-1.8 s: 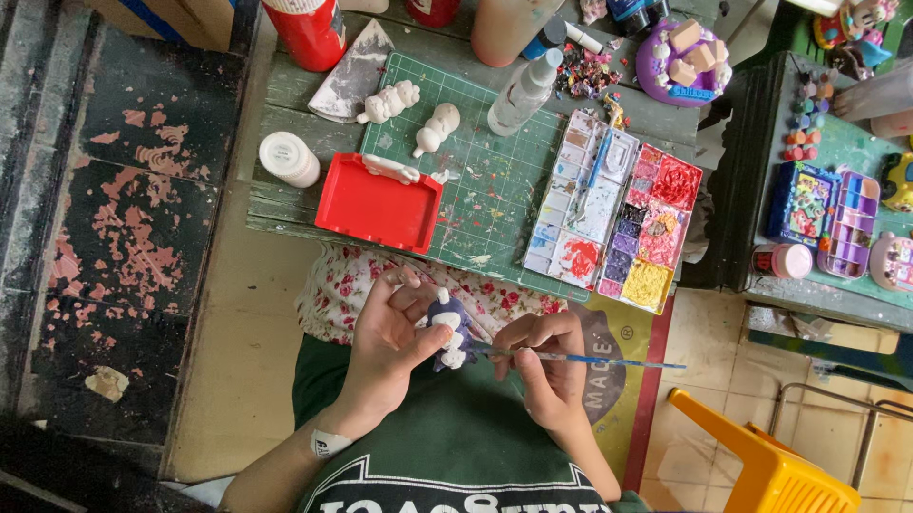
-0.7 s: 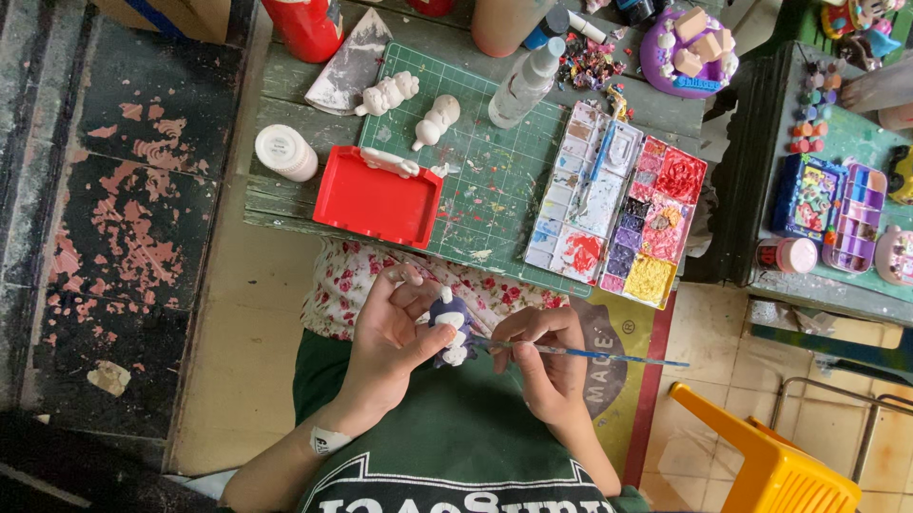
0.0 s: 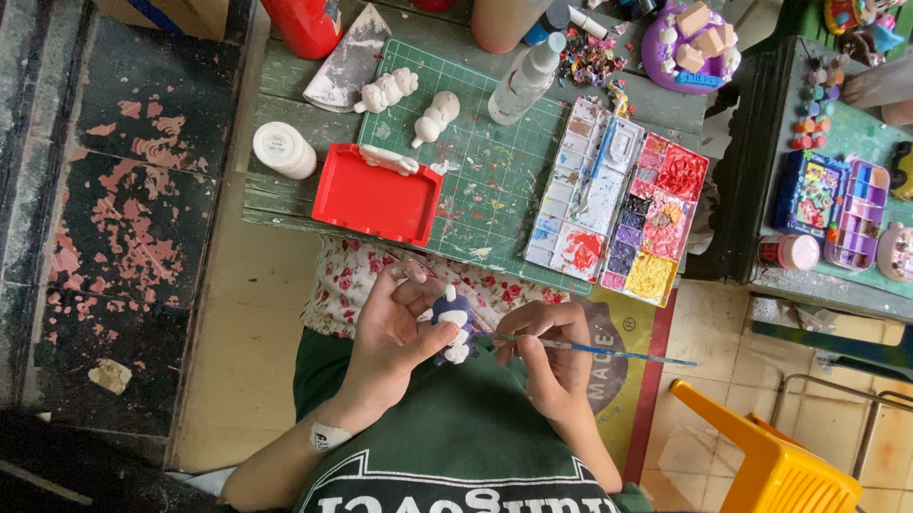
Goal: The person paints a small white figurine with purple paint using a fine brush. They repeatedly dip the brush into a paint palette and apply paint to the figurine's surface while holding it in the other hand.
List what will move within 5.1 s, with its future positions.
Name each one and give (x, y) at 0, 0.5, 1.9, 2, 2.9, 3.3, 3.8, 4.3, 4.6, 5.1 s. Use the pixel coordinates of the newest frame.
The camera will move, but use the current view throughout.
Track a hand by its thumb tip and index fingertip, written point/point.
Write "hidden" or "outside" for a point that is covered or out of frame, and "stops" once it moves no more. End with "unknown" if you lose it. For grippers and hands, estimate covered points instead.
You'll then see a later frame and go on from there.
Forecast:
fine paintbrush with blue handle: (583, 348) (585, 348) (578, 327) stops
right hand: (525, 335)/(535, 325) (526, 336)/(536, 326) (524, 326)/(525, 325) stops

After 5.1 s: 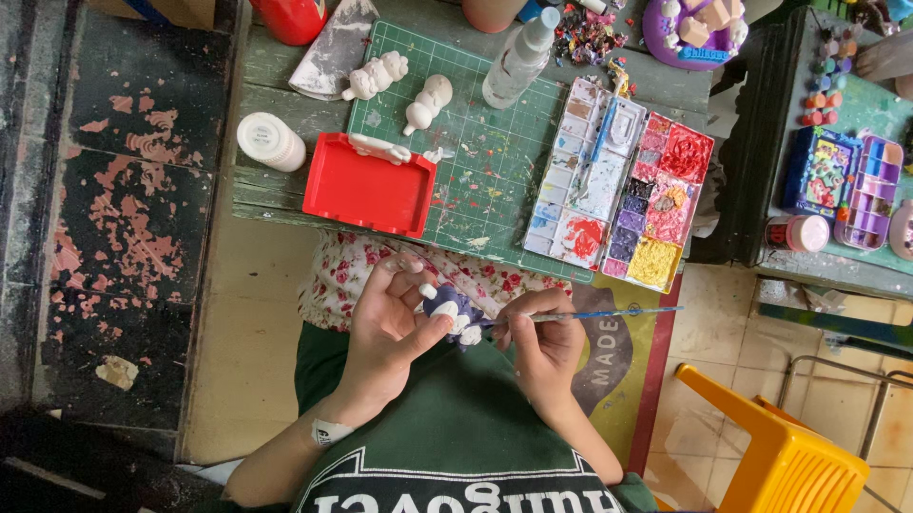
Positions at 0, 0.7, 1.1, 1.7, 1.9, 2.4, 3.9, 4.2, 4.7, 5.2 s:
small purple and white figurine: (452, 312) (452, 313) (452, 310) (438, 266) (441, 266) (474, 283) (461, 302) stops
fine paintbrush with blue handle: (579, 315) (586, 316) (613, 320) (525, 296) (526, 292) (563, 285) (588, 312) stops
left hand: (445, 325)/(421, 268) (442, 327)/(418, 269) (440, 314)/(421, 263) (405, 269)/(409, 252) (403, 267)/(418, 258) (453, 304)/(456, 268) (473, 339)/(455, 308) (475, 342)/(453, 310) (474, 343)/(448, 316) (473, 346)/(446, 316)
right hand: (518, 314)/(522, 312) (525, 312)/(528, 310) (574, 306)/(570, 306) (532, 288)/(514, 290) (531, 286)/(513, 290) (566, 291)/(545, 299) (526, 305)/(527, 306) (526, 306)/(525, 307) (522, 303)/(524, 305) (530, 302)/(531, 308)

